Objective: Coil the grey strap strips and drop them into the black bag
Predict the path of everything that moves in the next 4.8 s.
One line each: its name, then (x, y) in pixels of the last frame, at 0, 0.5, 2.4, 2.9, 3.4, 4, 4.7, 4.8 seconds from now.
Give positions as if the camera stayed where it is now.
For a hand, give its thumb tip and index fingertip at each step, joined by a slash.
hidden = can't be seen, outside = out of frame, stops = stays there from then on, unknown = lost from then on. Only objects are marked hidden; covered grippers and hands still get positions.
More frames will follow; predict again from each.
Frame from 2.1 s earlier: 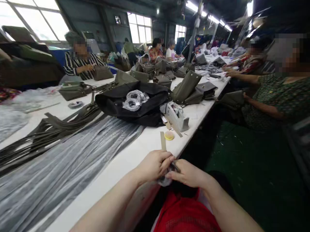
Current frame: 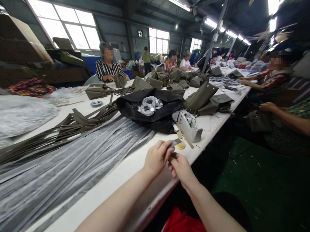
grey strap in plastic sleeve: (171, 146) (177, 147) (175, 167) (170, 168) (174, 152) (173, 149) (174, 153) (174, 153)
small paper wrapping strip: hidden hidden hidden (176, 160) (177, 155) (176, 153) (178, 156) (178, 155)
left hand: (171, 150)/(171, 142) (171, 149)/(175, 143) (182, 169)/(179, 159) (178, 160)/(178, 161) (177, 153)/(176, 149) (176, 150)/(176, 147) (179, 154)/(178, 150) (179, 154)/(178, 150)

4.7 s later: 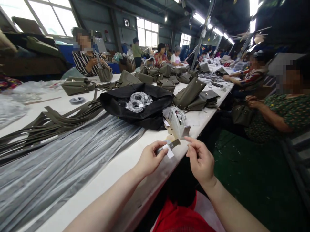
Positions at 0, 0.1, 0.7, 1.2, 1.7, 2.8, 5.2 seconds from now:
grey strap in plastic sleeve: (165, 149) (164, 149) (164, 146) (164, 149) (164, 148) (142, 97) (148, 100)
left hand: (169, 149)/(169, 145) (169, 150)/(169, 145) (168, 148)/(167, 145) (168, 149)/(168, 146) (167, 148)/(167, 143) (145, 107)/(146, 97) unknown
right hand: (188, 147)/(185, 145) (187, 149)/(183, 146) (180, 150)/(178, 152) (171, 152)/(173, 158) (169, 152)/(168, 157) (165, 154)/(163, 157) (185, 159)/(179, 164)

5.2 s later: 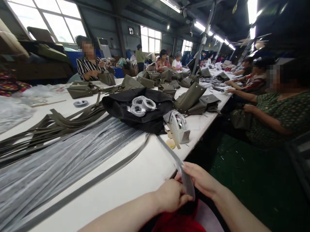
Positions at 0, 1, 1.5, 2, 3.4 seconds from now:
grey strap in plastic sleeve: (182, 170) (176, 173) (183, 187) (182, 158) (178, 183)
right hand: (184, 165)/(178, 170) (193, 192)/(189, 196) (200, 191)/(201, 197) (208, 172)/(207, 170) (177, 168)/(178, 177)

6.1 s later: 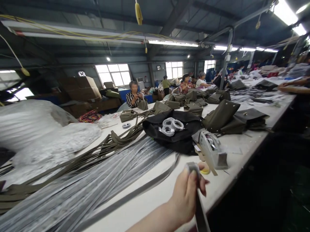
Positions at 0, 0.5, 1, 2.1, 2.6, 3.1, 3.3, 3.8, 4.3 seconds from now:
grey strap in plastic sleeve: (194, 175) (222, 206) (226, 192) hidden hidden (212, 209) (210, 202) (211, 188) (206, 194)
left hand: (193, 174)/(203, 169) (211, 184)/outside (216, 198)/(207, 198) unknown

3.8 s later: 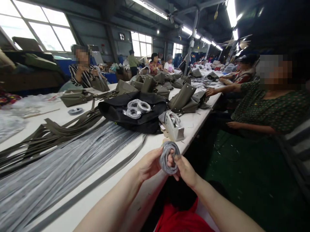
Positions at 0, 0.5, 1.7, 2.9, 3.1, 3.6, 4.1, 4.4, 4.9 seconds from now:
grey strap in plastic sleeve: (170, 158) (166, 163) (159, 151) (156, 156) (156, 156) (155, 156) (157, 156) (156, 156) (157, 158)
small paper wrapping strip: (171, 135) (171, 135) (174, 140) (164, 155) (162, 155) (157, 160) (157, 156) (152, 159) (155, 156)
left hand: (163, 147)/(172, 153) (167, 150)/(170, 149) (158, 146)/(158, 146) (155, 142)/(156, 148) (155, 142)/(156, 149) (155, 142)/(156, 149) (155, 142)/(157, 148) (155, 143)/(157, 148) (159, 144)/(160, 150)
right hand: (176, 154)/(168, 160) (166, 165)/(167, 162) (181, 144)/(181, 145) (176, 160)/(175, 159) (174, 162)/(172, 162) (169, 167)/(168, 167) (171, 161)/(169, 159) (167, 165)/(165, 165) (162, 156)/(164, 159)

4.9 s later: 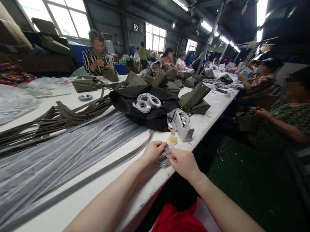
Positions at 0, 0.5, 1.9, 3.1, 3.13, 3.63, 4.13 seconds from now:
grey strap in plastic sleeve: (164, 157) (179, 175) (181, 180) (172, 155) (172, 155) (173, 150) (172, 149)
small paper wrapping strip: (166, 155) (181, 160) (185, 166) (175, 151) (175, 151) (175, 150) (175, 148)
left hand: (167, 143)/(167, 149) (186, 164)/(182, 173) (187, 170)/(183, 165) (179, 151)/(175, 151) (179, 151)/(175, 151) (178, 150)/(175, 149) (176, 150)/(174, 147)
right hand: (169, 155)/(171, 158) (182, 153)/(183, 158) (183, 168)/(184, 168) (188, 124)/(187, 128) (189, 125)/(188, 128) (191, 140)/(190, 144) (179, 154)/(178, 159)

